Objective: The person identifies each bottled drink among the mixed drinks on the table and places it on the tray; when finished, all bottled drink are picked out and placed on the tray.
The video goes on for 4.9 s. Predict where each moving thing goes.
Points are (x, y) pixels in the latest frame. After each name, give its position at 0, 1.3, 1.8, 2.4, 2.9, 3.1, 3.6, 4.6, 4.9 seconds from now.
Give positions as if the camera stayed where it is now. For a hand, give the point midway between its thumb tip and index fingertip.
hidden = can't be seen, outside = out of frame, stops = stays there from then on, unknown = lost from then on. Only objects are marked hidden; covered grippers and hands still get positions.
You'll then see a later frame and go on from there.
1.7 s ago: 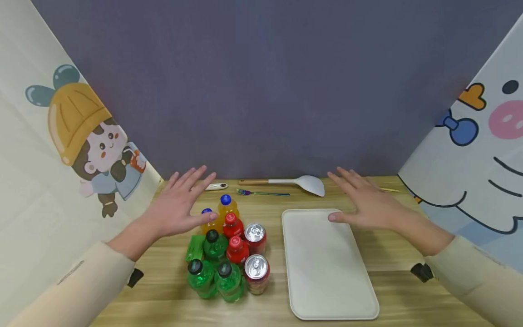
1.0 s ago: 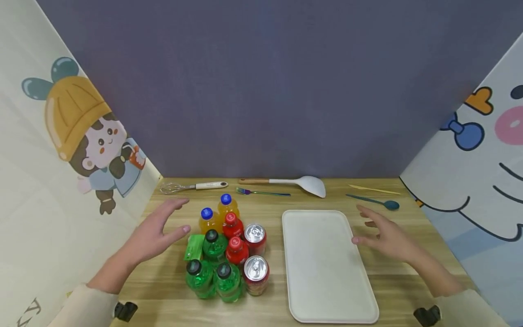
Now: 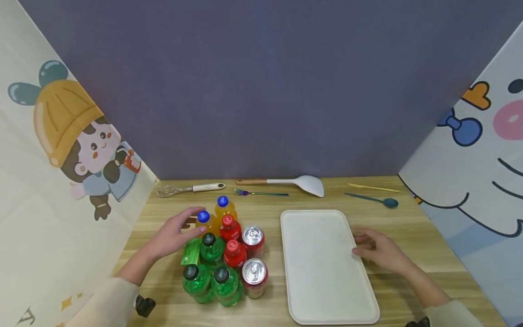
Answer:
orange soda bottle with blue cap: (207, 224) (206, 223) (205, 223) (187, 213) (185, 197) (194, 188) (244, 184) (321, 194) (333, 197)
left hand: (206, 220) (209, 222) (207, 220) (184, 202) (182, 183) (191, 174) (247, 170) (332, 182) (344, 185)
right hand: (356, 241) (358, 249) stops

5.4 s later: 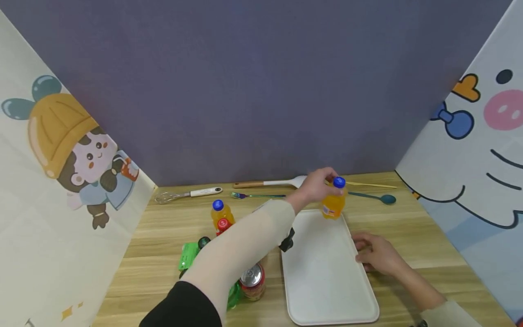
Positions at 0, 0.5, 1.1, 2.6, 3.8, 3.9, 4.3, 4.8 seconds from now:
orange soda bottle with blue cap: (334, 199) (338, 209) stops
left hand: (345, 188) (349, 197) (349, 198) (343, 181) (235, 204) (222, 207) (193, 234) (182, 265)

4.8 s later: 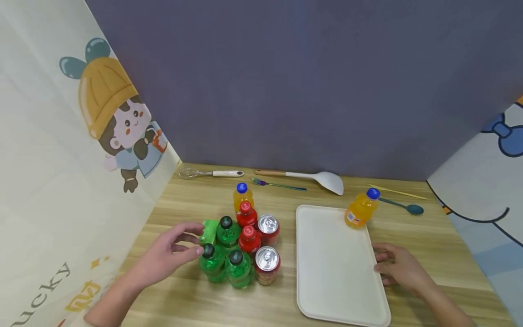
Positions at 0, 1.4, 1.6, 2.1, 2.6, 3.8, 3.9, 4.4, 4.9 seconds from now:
green soda bottle with dark cap: (213, 263) (213, 263) (212, 266) (212, 268) (208, 269) (193, 230) (193, 224) (215, 198) (250, 184)
left hand: (204, 241) (215, 263) (214, 266) (214, 267) (208, 265) (185, 223) (185, 218) (208, 189) (248, 173)

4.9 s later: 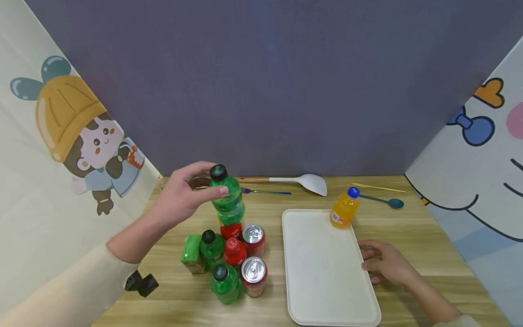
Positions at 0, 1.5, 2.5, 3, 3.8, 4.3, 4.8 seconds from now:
green soda bottle with dark cap: (226, 195) (312, 197) (324, 211) stops
left hand: (226, 183) (324, 188) (336, 202) (334, 196) (331, 193) (303, 178) (278, 192)

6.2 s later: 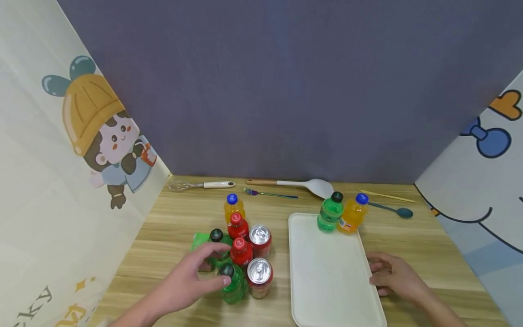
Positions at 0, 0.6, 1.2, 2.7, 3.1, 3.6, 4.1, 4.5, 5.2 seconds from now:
green soda bottle with dark cap: (232, 282) (231, 282) (231, 282) (229, 285) (227, 286) (223, 279) (229, 268) (243, 244) (270, 203)
left hand: (232, 265) (235, 279) (236, 283) (233, 284) (231, 283) (230, 277) (238, 269) (249, 241) (275, 195)

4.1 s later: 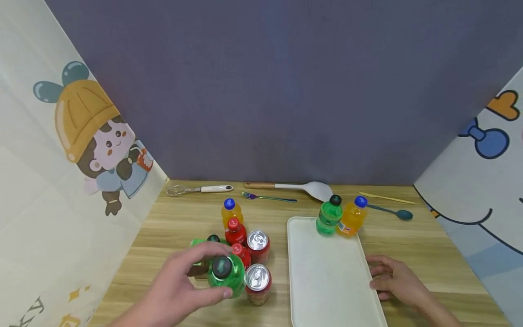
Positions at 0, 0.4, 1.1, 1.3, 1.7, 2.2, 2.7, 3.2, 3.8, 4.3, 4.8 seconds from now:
green soda bottle with dark cap: (226, 275) (241, 250) (267, 208) (281, 205) (296, 197) (304, 201) (308, 206) (309, 205) (308, 212) stops
left hand: (234, 277) (245, 248) (273, 200) (287, 195) (304, 186) (315, 191) (320, 197) (321, 196) (318, 206) (318, 209) (321, 204)

